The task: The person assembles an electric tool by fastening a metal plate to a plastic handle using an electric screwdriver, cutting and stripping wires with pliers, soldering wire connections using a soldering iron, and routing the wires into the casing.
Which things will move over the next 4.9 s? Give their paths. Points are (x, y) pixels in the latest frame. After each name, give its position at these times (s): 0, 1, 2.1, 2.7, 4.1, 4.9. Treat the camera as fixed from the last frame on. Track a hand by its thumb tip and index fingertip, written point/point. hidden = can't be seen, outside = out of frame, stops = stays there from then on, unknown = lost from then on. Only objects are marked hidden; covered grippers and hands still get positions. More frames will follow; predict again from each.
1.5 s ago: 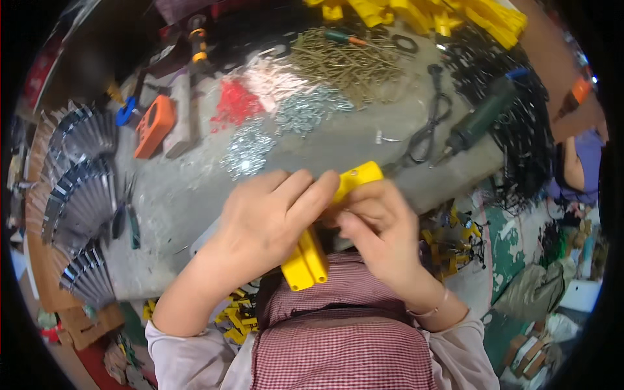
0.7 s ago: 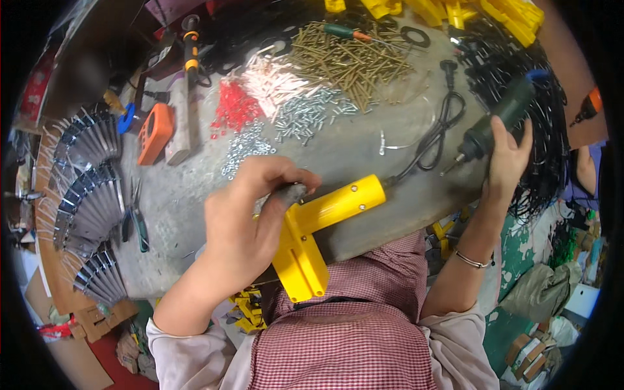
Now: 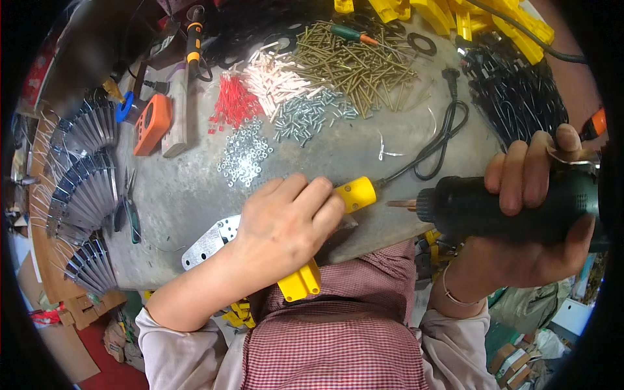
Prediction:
yellow electric tool with metal plate and cord: (291, 229) (280, 231) (281, 228) (288, 228) (292, 190) (283, 186)
dark green electric screwdriver: (507, 207) (443, 166) (335, 258) (264, 270) (171, 236) (220, 331)
left hand: (323, 222)/(330, 209) (313, 205)/(324, 182) (342, 231)/(339, 210) (317, 291)/(327, 253) (323, 256)/(327, 229) (309, 241)/(314, 210)
right hand: (589, 221)/(548, 112) (579, 175)/(459, 37) (458, 387)/(471, 196) (422, 388)/(402, 171) outside/(133, 177) outside/(246, 364)

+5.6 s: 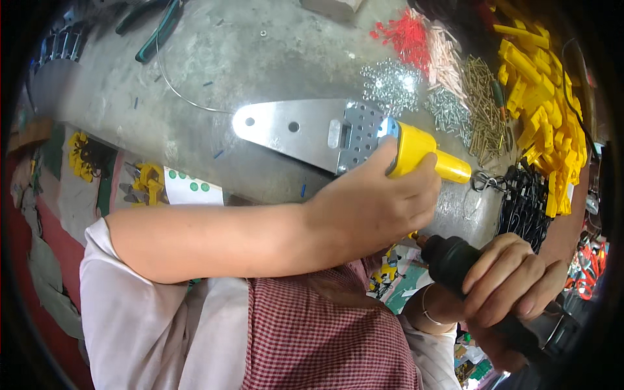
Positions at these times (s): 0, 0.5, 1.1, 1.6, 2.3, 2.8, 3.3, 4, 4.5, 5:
yellow electric tool with metal plate and cord: (398, 148) (374, 181) (380, 190) (379, 194) (377, 191) (381, 194) (381, 194) (379, 192) (374, 190) (373, 192)
dark green electric screwdriver: (492, 297) (512, 318) (489, 222) (483, 216) (470, 240) (466, 243) (465, 242) (466, 245) (466, 248) (466, 250)
left hand: (401, 216)/(420, 196) (370, 255)/(397, 232) (325, 215)/(365, 151) (325, 215)/(357, 156) (324, 208)/(353, 150) (338, 142)/(376, 91) (289, 98)/(339, 74) (317, 201)/(321, 190) (320, 210)/(328, 199) (320, 212)/(335, 198)

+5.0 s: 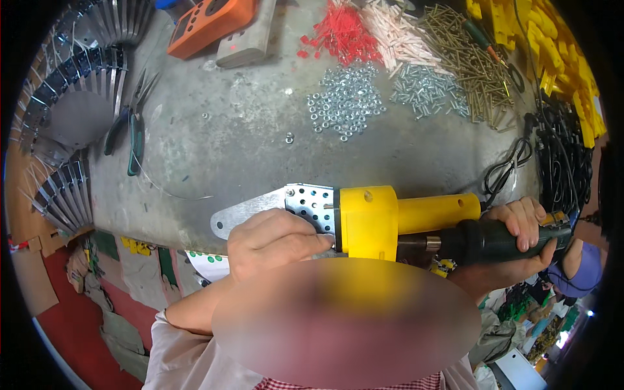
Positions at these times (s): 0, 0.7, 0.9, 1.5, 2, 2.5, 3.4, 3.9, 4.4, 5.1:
dark green electric screwdriver: (497, 241) (512, 225) (513, 218) (505, 204) (508, 202) (508, 207) (511, 203) (508, 200) (508, 202) (535, 197)
small silver nut: (289, 138) (301, 168) (304, 177) (316, 207) (320, 208) (324, 209) (331, 207) (331, 205) (329, 210) hidden
left hand: (313, 256)/(321, 241) (277, 165)/(281, 149) (283, 154)/(286, 142) (291, 219)/(299, 200) (295, 224)/(302, 207) (309, 220)/(311, 210) (309, 222)/(321, 200) (308, 213)/(318, 196) (303, 218)/(316, 203) (304, 228)/(311, 186)
right hand: (556, 241)/(543, 220) (569, 234)/(561, 200) (568, 229)/(560, 194) (561, 205)/(548, 174) (563, 206)/(550, 173) (565, 210)/(551, 181) (563, 196)/(548, 167) (563, 199)/(548, 171) (562, 191)/(544, 170) (577, 185)/(559, 155)

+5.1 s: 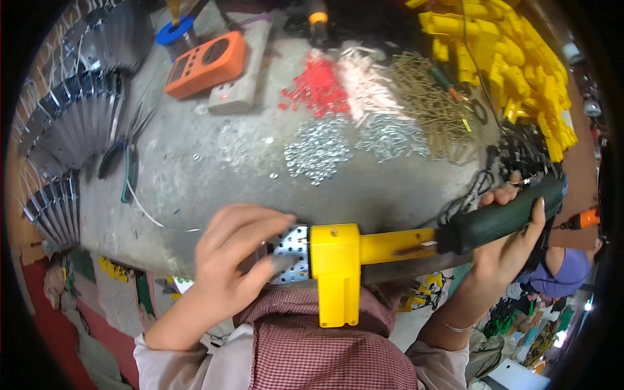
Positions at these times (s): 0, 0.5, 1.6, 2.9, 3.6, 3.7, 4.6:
yellow electric tool with metal plate and cord: (331, 253) (333, 307) (147, 192) (147, 192) (114, 206) (140, 308) hidden
dark green electric screwdriver: (499, 218) (521, 202) stops
left hand: (283, 260)/(289, 225) (258, 307)/(275, 305) (148, 281)/(139, 271) (149, 241)/(131, 216) (172, 213)/(160, 178) (153, 317)/(130, 290) (56, 238)/(49, 242)
right hand: (538, 201)/(519, 178) (479, 167)/(490, 175) (180, 39)/(180, 23) (179, 125)/(185, 120) outside (64, 105)/(118, 48) (292, 297)/(279, 254)

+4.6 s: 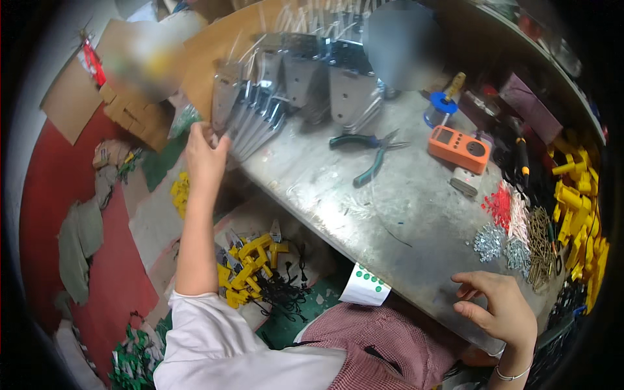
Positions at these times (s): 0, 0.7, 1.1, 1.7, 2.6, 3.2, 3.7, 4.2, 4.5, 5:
perforated metal heating plate with wires: (224, 105) (205, 102) (203, 99) (437, 303) (466, 297) (455, 290) (483, 304) stops
yellow plastic handle casing: hidden (571, 202) (571, 202) (571, 202) (571, 202) (570, 200) (543, 281) (493, 286) (485, 282) (478, 278)
black ring gasket: hidden (565, 263) (565, 263) (556, 277) (505, 312) hidden hidden hidden hidden hidden
left hand: (221, 135)/(210, 128) (201, 119)/(186, 116) (207, 117)/(187, 113) (407, 319)/(444, 286) (456, 325)/(503, 289) (456, 335)/(494, 307) (474, 337)/(493, 278) (493, 307)/(482, 277) (483, 304)/(476, 277) (469, 306)/(472, 278)
right hand: (457, 307)/(461, 280) (518, 268)/(517, 259) (526, 328)/(520, 329) (547, 285)/(550, 284) (485, 324)/(489, 315) (572, 208)/(576, 191) (560, 284)/(559, 269) (534, 289)/(536, 296) (532, 296)/(536, 300) (537, 294)/(545, 286)

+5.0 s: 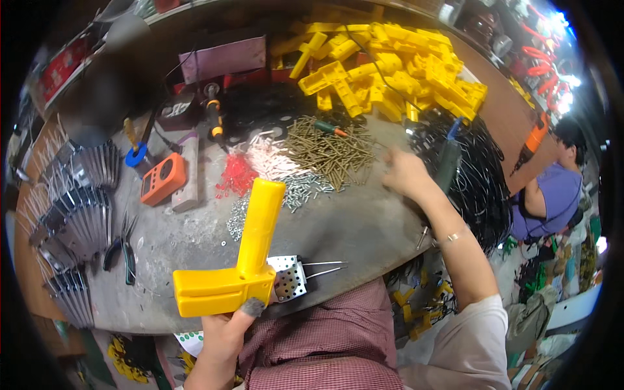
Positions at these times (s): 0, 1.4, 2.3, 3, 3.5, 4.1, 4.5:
dark green electric screwdriver: (447, 168) (447, 168) (447, 168) (447, 168) (447, 168) (447, 168) (456, 189)
perforated metal heating plate with wires: (283, 279) (283, 279) (269, 281) (273, 282) (273, 281) (253, 286) (255, 281)
yellow plastic handle casing: (246, 271) (275, 264) (339, 250) (332, 250) (332, 245) (322, 256) (325, 255)
left hand: (259, 301)/(248, 271) (285, 285)/(274, 258) (306, 302)/(295, 247) (306, 297)/(296, 249) (302, 291)/(294, 246) (302, 303)/(338, 255) (307, 298)/(330, 236)
right hand: (384, 175)/(388, 159) (317, 266)/(330, 255) (369, 270)/(360, 246) (357, 271)/(343, 248) (351, 279)/(343, 249) (416, 211)/(434, 178) (455, 191)/(443, 172)

